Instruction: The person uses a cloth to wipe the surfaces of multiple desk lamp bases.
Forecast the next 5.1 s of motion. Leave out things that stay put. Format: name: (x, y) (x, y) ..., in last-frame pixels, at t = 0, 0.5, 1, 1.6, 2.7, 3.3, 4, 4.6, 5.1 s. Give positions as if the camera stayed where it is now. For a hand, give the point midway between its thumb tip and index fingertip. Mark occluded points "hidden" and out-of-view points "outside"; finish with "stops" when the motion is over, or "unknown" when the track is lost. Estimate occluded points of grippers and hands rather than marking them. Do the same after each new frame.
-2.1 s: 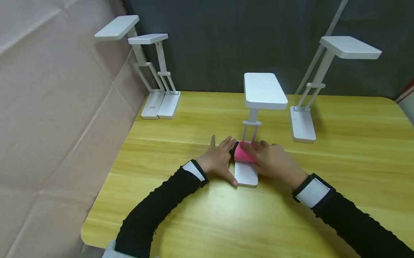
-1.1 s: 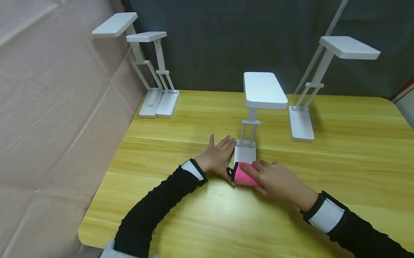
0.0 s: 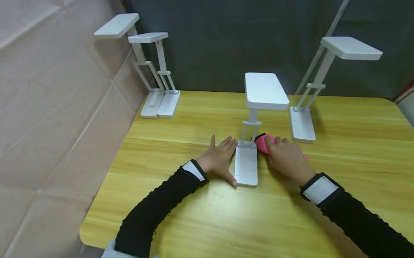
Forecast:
pink cloth with black trim: (264, 143) (265, 156) (266, 173) (273, 182) (265, 164) (267, 191) (237, 195) (252, 197) (253, 199)
right hand: (274, 149) (274, 161) (275, 177) (277, 182) (276, 168) (273, 193) (245, 197) (260, 198) (262, 201)

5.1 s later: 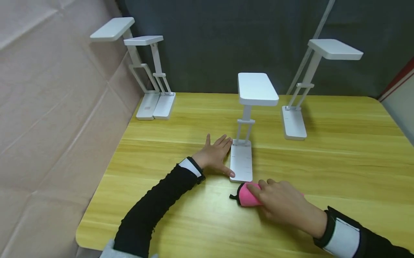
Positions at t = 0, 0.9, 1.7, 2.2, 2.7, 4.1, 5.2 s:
pink cloth with black trim: (248, 195) (248, 192) (253, 153) (251, 162) (253, 183) (243, 167) hidden
right hand: (257, 197) (257, 193) (259, 153) (257, 161) (258, 183) (249, 170) unknown

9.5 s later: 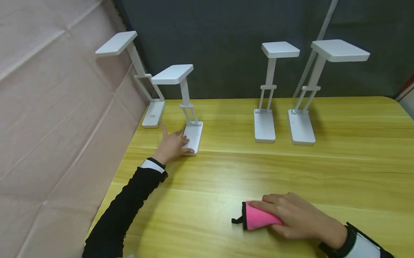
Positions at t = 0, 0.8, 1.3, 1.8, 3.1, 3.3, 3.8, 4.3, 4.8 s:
pink cloth with black trim: (259, 216) (264, 212) (270, 204) (270, 185) (248, 185) (249, 191) (238, 161) (234, 165) (236, 177)
white folding desk lamp: (186, 105) (216, 122) (236, 133) (242, 134) stops
left hand: (192, 147) (217, 171) (235, 185) (238, 178) (235, 169) stops
right hand: (262, 216) (267, 212) (273, 206) (272, 185) (252, 188) (253, 194) (242, 164) (238, 166) (241, 179)

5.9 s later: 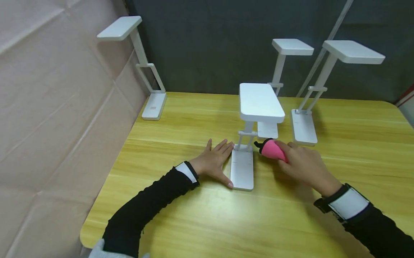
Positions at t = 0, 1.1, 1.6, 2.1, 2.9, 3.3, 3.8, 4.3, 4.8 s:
pink cloth with black trim: (272, 150) (263, 177) (264, 189) (241, 207) (250, 201) (264, 194) (265, 150) (261, 156) (262, 173)
right hand: (279, 155) (270, 180) (270, 191) (247, 206) (257, 201) (271, 193) (276, 152) (269, 161) (271, 177)

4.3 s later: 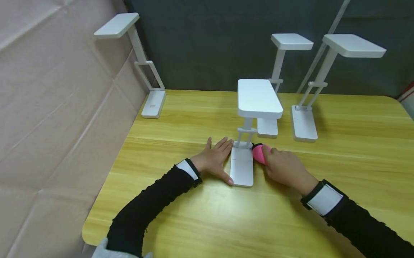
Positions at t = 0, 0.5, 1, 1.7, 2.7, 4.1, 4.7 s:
pink cloth with black trim: (260, 153) (261, 170) (262, 183) (265, 154) (261, 175) (251, 170) (251, 190)
right hand: (269, 158) (270, 175) (270, 186) (275, 158) (270, 178) (255, 171) (254, 190)

